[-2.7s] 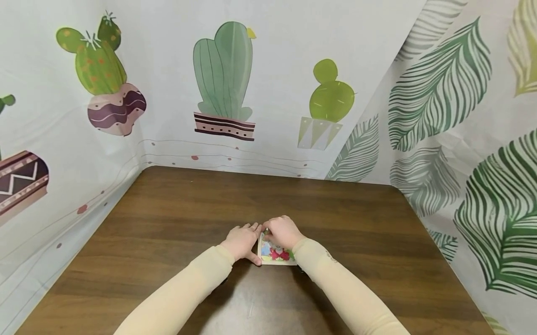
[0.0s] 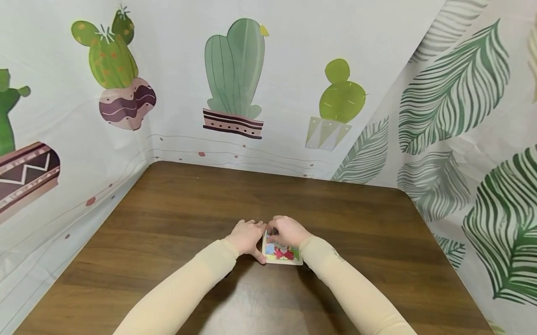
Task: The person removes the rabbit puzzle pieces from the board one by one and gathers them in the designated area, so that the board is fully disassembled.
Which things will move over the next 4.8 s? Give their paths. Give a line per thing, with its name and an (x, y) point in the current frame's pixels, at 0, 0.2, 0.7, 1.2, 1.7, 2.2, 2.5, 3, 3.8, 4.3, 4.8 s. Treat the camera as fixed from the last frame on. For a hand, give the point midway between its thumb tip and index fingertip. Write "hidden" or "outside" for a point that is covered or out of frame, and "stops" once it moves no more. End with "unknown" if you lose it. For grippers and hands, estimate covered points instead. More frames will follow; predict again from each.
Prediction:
blue and green corner puzzle piece: hidden hidden hidden hidden (271, 233) (272, 232) (271, 231) (273, 230) (298, 233) (312, 234) (313, 235)
right hand: (268, 239) (269, 237) (266, 236) (267, 237) (266, 237) (267, 236) (269, 235) (270, 230) (299, 228) (312, 230) (312, 230)

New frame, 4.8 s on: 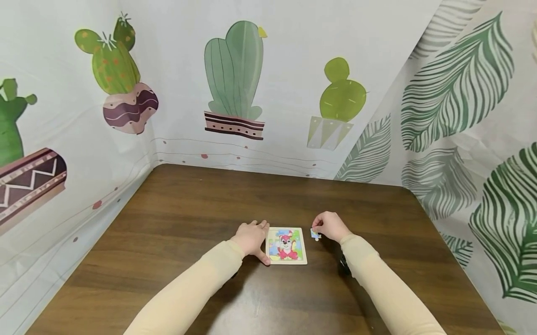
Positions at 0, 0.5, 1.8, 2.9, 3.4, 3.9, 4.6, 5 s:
blue and pink edge puzzle piece: (284, 233) (284, 233) (282, 234) (283, 232) (283, 233) (283, 231) (287, 227) (296, 228)
right hand: (315, 230) (311, 227) (277, 240) (278, 236) (281, 231) (284, 230) (287, 224) (299, 225)

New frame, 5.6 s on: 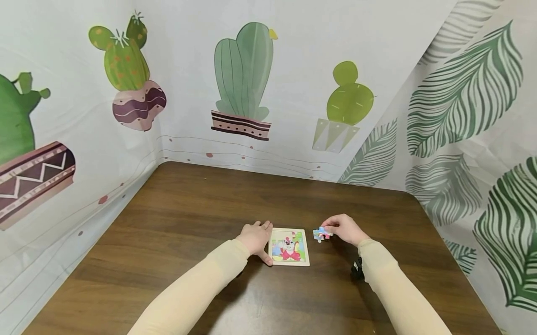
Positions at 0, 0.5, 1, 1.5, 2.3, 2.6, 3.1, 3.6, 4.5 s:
blue and pink edge puzzle piece: (324, 233) (332, 234) (332, 236) (332, 237) hidden hidden (334, 237) stops
right hand: (325, 229) (334, 233) (334, 235) (334, 234) (307, 234) (300, 236) (294, 242) (294, 242) (297, 232)

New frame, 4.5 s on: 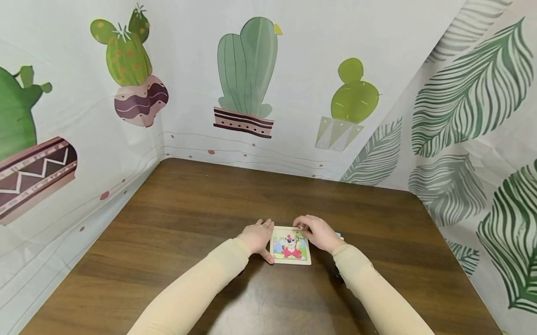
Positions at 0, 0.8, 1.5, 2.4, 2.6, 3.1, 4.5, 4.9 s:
green corner puzzle piece: (300, 230) (325, 231) (351, 238) (354, 242) (354, 241) hidden (354, 240) (354, 240)
right hand: (298, 230) (323, 227) (349, 234) (352, 238) (352, 236) (338, 230) (272, 238) (273, 242)

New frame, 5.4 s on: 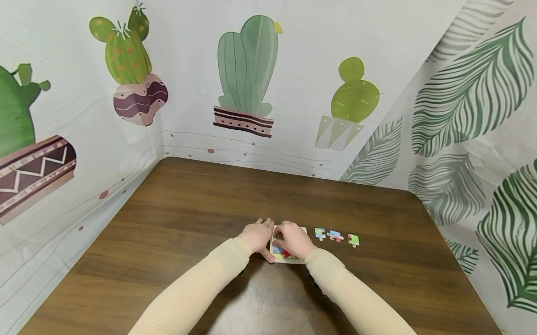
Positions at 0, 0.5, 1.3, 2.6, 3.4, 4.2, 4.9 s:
pale blue edge puzzle piece: hidden (280, 243) (280, 243) (282, 242) (311, 246) (322, 250) (319, 252)
right hand: (274, 242) (276, 240) (277, 238) (279, 235) (308, 241) (319, 246) (307, 242)

